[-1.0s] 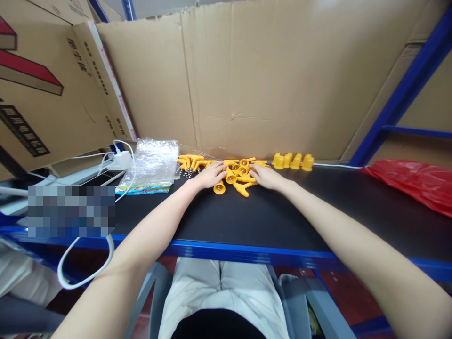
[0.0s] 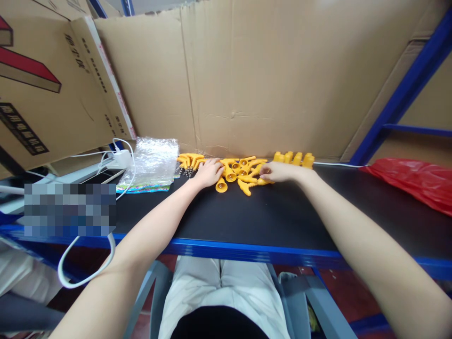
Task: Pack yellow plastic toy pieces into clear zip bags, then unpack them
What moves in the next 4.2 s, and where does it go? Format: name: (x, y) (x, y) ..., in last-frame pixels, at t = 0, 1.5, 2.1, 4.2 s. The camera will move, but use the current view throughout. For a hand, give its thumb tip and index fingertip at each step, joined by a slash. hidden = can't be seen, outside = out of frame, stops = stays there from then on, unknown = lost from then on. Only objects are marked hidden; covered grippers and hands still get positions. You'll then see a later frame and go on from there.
yellow branched plastic toy piece: hidden (227, 157) (226, 159) (200, 155)
yellow plastic toy cap piece: hidden (240, 164) (243, 164) (290, 166)
left hand: (224, 168)/(224, 167) (229, 168)/(232, 159) (228, 168)/(230, 160) (200, 165)/(201, 159)
right hand: (260, 178)/(261, 180) (246, 168)/(244, 165) (246, 169)/(244, 164) (288, 173)/(289, 171)

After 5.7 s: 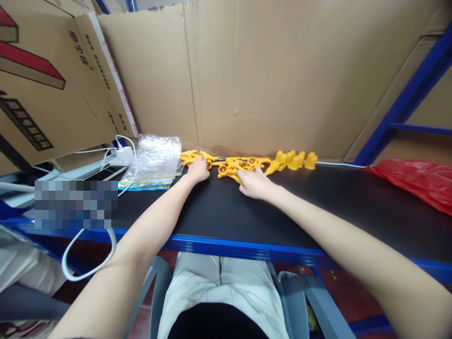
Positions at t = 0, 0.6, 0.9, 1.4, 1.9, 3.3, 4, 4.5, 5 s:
yellow branched plastic toy piece: hidden hidden hidden (231, 166) (224, 154) (226, 163) stops
yellow plastic toy cap piece: hidden hidden (252, 157) (247, 162) (244, 160) (243, 164) (246, 165) (286, 154) (302, 166)
left hand: (205, 171)/(208, 166) (221, 159)/(220, 159) (243, 174)/(244, 168) (236, 168)/(240, 161) (229, 161)/(229, 155) (229, 170)/(228, 161) (228, 169)/(227, 161) (226, 168)/(225, 160) (225, 167)/(224, 161)
right hand: (242, 184)/(238, 180) (238, 170)/(241, 167) (242, 159)/(247, 156) (240, 164)/(237, 157) (245, 163)/(244, 158) (245, 170)/(246, 165) (248, 170)/(250, 167) (283, 155)/(290, 155) (297, 170)/(305, 164)

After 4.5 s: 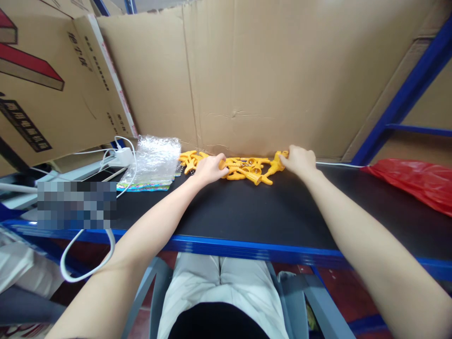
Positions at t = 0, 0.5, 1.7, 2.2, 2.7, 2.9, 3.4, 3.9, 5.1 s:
yellow branched plastic toy piece: (222, 164) (222, 164) (198, 145) (193, 146) (197, 156) (195, 152) (195, 156) hidden hidden
yellow plastic toy cap piece: (285, 154) (301, 166) hidden hidden hidden hidden hidden hidden hidden
left hand: (225, 168)/(224, 161) (224, 168)/(223, 161) (201, 158)/(203, 145) (195, 161)/(200, 151) (202, 167)/(206, 162) (199, 167)/(202, 157) (204, 165)/(208, 162) (216, 168)/(223, 167) (228, 160)/(237, 149)
right hand: (281, 155)/(288, 155) (295, 170)/(304, 164) (284, 171)/(284, 173) (284, 171)/(284, 173) unknown

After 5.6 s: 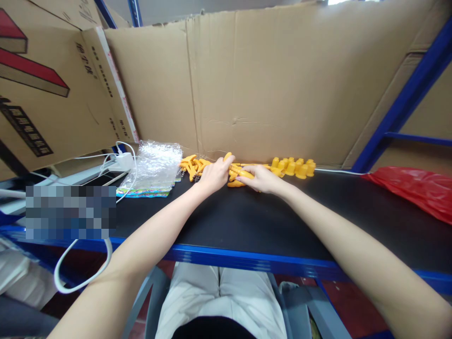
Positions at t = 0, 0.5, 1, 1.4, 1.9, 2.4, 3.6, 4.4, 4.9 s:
yellow branched plastic toy piece: (228, 159) (228, 170) (230, 169) (230, 171) (228, 173) (226, 175) (217, 163) (204, 158) (197, 161)
yellow plastic toy cap piece: (245, 174) (241, 173) (242, 170) (244, 169) (247, 167) (249, 168) (311, 173) hidden hidden
left hand: (224, 170)/(233, 160) (227, 175)/(230, 171) (229, 174)/(230, 169) (236, 179)/(232, 177) (233, 175)/(225, 176) (230, 177)/(223, 177) (218, 166)/(225, 170) (206, 164)/(205, 160) (197, 173)/(201, 170)
right hand: (236, 178)/(242, 181) (239, 178)/(244, 176) (243, 174)/(247, 174) (251, 167)/(248, 167) (249, 169)/(249, 165) (255, 168)/(251, 168) (303, 175)/(313, 174) (291, 180)/(293, 176) (291, 180)/(292, 178)

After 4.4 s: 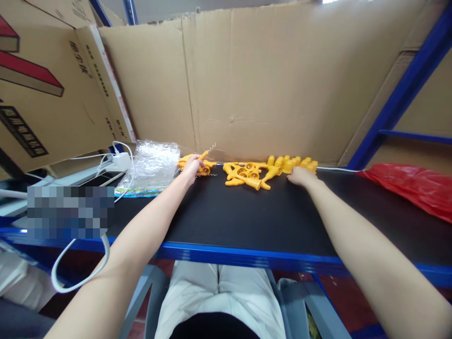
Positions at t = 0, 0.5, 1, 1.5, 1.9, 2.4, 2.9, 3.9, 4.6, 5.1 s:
yellow branched plastic toy piece: (202, 157) (195, 160) (191, 160) hidden hidden hidden hidden hidden hidden hidden
left hand: (204, 163)/(203, 159) (195, 172)/(199, 169) (197, 169)/(202, 167) (198, 168)/(201, 168) (197, 172)/(202, 166) (224, 174)/(228, 169) (228, 175)/(229, 167) (227, 178)/(228, 171) (230, 180)/(226, 178) (230, 179)/(226, 178)
right hand: (289, 178)/(290, 174) (289, 177)/(290, 175) (283, 177)/(283, 173) (281, 176)/(281, 176) (277, 169)/(277, 172) (244, 186)/(250, 185) (239, 175)/(242, 172) (243, 177)/(243, 175) (242, 176)/(240, 173) (246, 173)/(242, 171)

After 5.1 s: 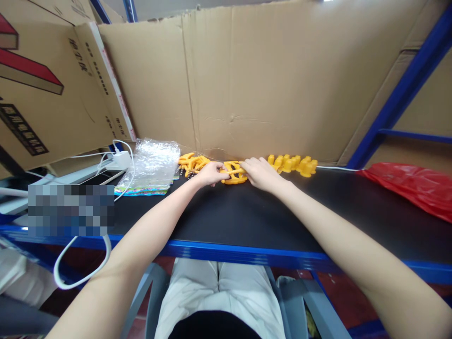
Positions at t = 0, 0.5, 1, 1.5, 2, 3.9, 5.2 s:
yellow branched plastic toy piece: (224, 171) (224, 172) (221, 172) (195, 152) (193, 155) hidden hidden
yellow plastic toy cap piece: (241, 170) (243, 170) (251, 164) (257, 166) (306, 145) hidden hidden
yellow branched plastic toy piece: hidden hidden hidden hidden hidden (228, 166) (223, 159)
left hand: (230, 178)/(226, 177) (229, 178)/(227, 176) (221, 176)/(222, 176) (197, 165)/(201, 154) (200, 167)/(200, 158) (209, 167)/(210, 160) (227, 167)/(227, 151)
right hand: (246, 172)/(242, 170) (247, 173)/(243, 170) (258, 165)/(254, 162) (255, 169)/(258, 165) (300, 146)/(306, 146) unknown

